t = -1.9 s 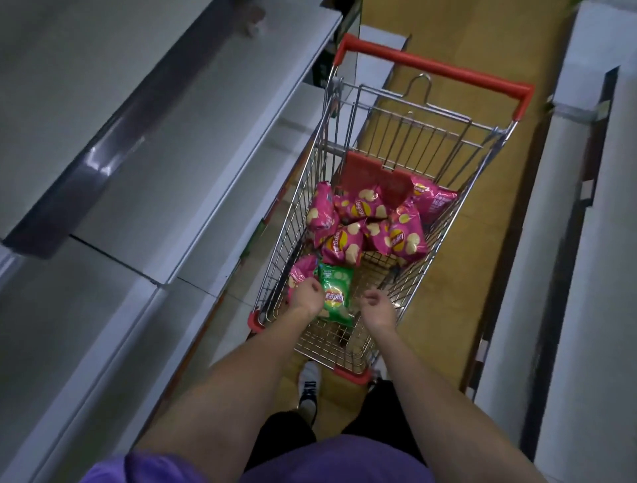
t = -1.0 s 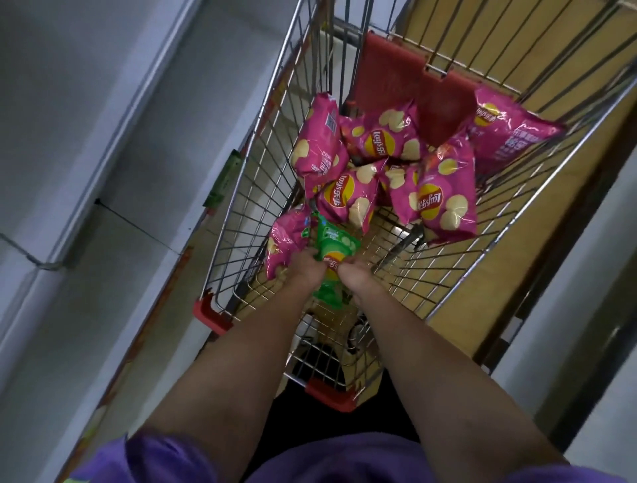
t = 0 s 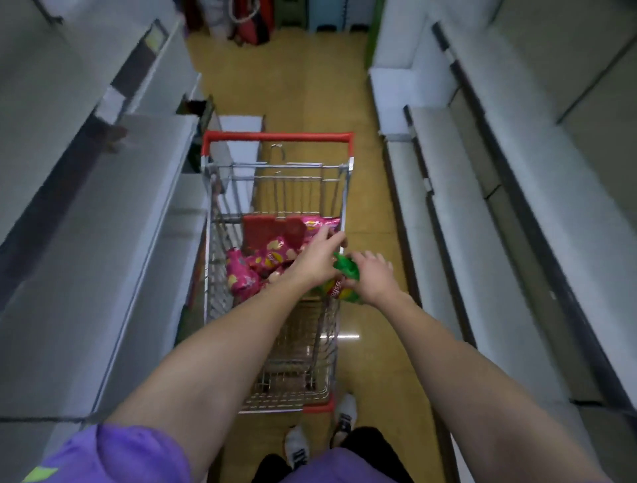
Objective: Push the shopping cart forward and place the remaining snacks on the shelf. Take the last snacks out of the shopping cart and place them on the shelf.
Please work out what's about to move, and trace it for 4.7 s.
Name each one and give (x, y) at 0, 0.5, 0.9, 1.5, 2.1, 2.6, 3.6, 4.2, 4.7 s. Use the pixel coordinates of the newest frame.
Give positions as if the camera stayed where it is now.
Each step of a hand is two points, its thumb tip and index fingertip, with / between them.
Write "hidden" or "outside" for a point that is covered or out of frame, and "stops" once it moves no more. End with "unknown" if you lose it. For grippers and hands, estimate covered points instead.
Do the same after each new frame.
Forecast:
green Lay's chip bag: (343, 279) (546, 302) outside outside outside outside hidden hidden hidden
left hand: (341, 276)/(345, 250) (546, 280)/(516, 263) outside outside outside (587, 284)/(588, 289) (321, 366)/(323, 364) (335, 353)/(337, 350) (319, 342)/(321, 342)
right hand: (340, 279)/(348, 254) (548, 302)/(555, 305) outside outside outside (609, 306)/(609, 304) (364, 374)/(363, 366) (380, 345)/(378, 338) (368, 334)/(363, 328)

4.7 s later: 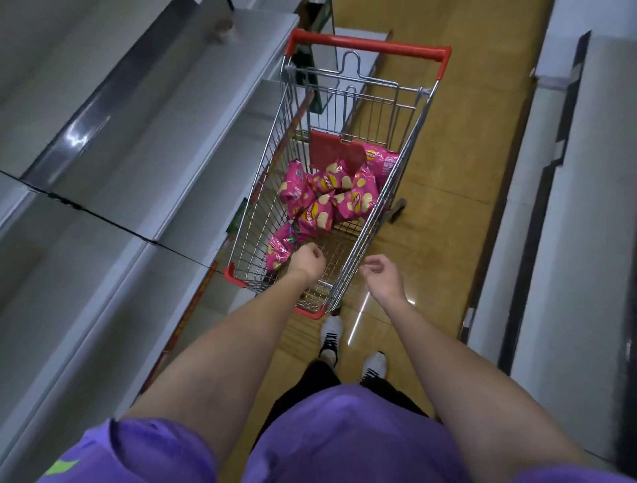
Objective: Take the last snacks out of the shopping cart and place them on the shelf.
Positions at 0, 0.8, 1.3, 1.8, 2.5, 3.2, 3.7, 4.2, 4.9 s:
pink Lay's chip bag: (380, 162) (380, 162) (380, 162) (380, 162) (380, 162) (374, 160) (368, 162) (384, 104) (534, 42)
pink Lay's chip bag: (363, 191) (363, 191) (363, 191) (363, 191) (363, 191) (367, 197) (361, 204) (355, 143) (482, 79)
left hand: (318, 256)/(322, 258) (321, 263)/(325, 262) (316, 235)/(320, 237) (333, 206)/(338, 209) (342, 181)/(347, 183) (369, 175)/(355, 171) (352, 177)/(357, 175) (342, 109)/(342, 113) outside/(496, 14)
right hand: (367, 267)/(366, 262) (346, 265)/(347, 259) (340, 243)/(341, 237) (364, 199)/(367, 193) (376, 155)/(374, 149) (373, 166)/(376, 154) (371, 158)/(371, 156) (377, 93)/(380, 99) (543, 48)/(544, 31)

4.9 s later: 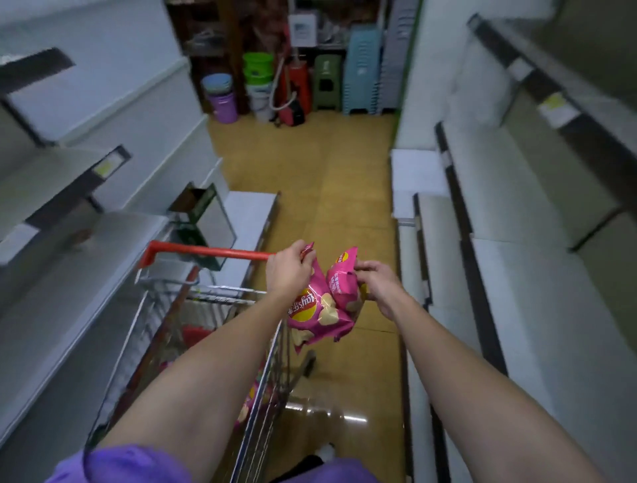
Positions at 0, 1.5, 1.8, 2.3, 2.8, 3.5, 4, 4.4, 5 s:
pink Lay's chip bag: (344, 279) outside outside outside outside outside outside outside outside
pink Lay's chip bag: (314, 309) outside outside outside outside outside outside outside outside
left hand: (314, 248)/(308, 257) outside outside outside outside outside outside outside outside
right hand: (354, 280)/(349, 269) outside outside outside outside outside outside outside outside

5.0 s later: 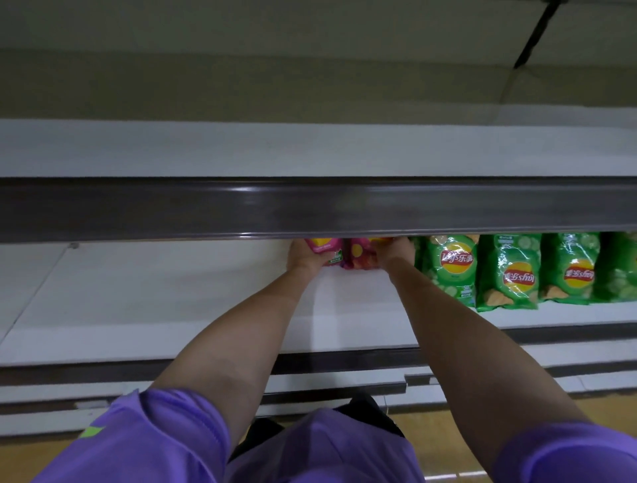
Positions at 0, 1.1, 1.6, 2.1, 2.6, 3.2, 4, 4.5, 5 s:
pink Lay's chip bag: (366, 252) (381, 245) stops
pink Lay's chip bag: (326, 250) (325, 236) stops
left hand: (337, 256)/(316, 240) (274, 283)/(279, 272) outside outside outside outside outside outside outside
right hand: (374, 243)/(382, 241) (317, 256)/(314, 263) (139, 446)/(135, 443) outside outside outside outside outside outside

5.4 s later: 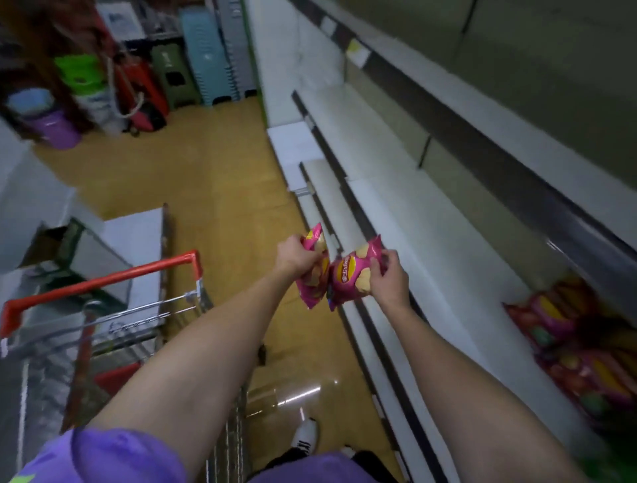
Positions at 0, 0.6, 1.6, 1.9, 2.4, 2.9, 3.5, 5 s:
pink Lay's chip bag: (354, 272) (520, 324) (575, 386) (581, 402) (550, 396) (585, 389) (580, 386) (541, 392)
pink Lay's chip bag: (314, 267) (478, 291) (522, 312) (518, 317) (532, 322) (536, 323) (527, 320) (511, 321)
left hand: (322, 248)/(309, 250) (499, 285)/(478, 265) (529, 326)/(507, 288) (512, 321)/(504, 290) (523, 343)/(519, 309) (523, 341)/(528, 308) (518, 332)/(535, 304) (278, 291)/(281, 292)
right hand: (372, 257)/(375, 255) (553, 318)/(570, 320) (585, 383)/(610, 415) (601, 419)/(632, 441) (562, 396)/(591, 417) (579, 391)/(625, 417) (581, 391)/(625, 419) (332, 285)/(335, 287)

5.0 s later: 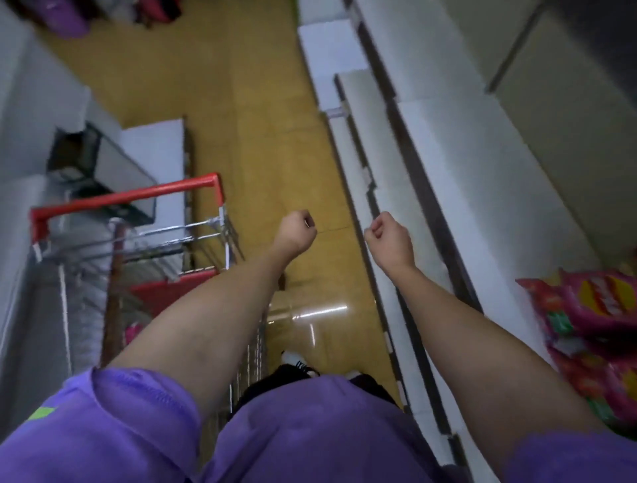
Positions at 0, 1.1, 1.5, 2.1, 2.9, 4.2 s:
pink Lay's chip bag: hidden (124, 352) (124, 352) (127, 350) (101, 381) (118, 286)
pink Lay's chip bag: hidden (180, 362) (180, 362) (179, 360) (153, 353) (158, 314)
left hand: (308, 229)/(311, 230) (116, 374)/(117, 374) (135, 383)/(135, 382) (141, 372)/(131, 376) (84, 389)/(94, 388) (88, 274)/(85, 286)
right hand: (370, 230)/(373, 232) (155, 320)/(148, 317) (154, 342)/(148, 338) (182, 352)/(186, 347) (131, 338)/(128, 340) (135, 276)/(124, 268)

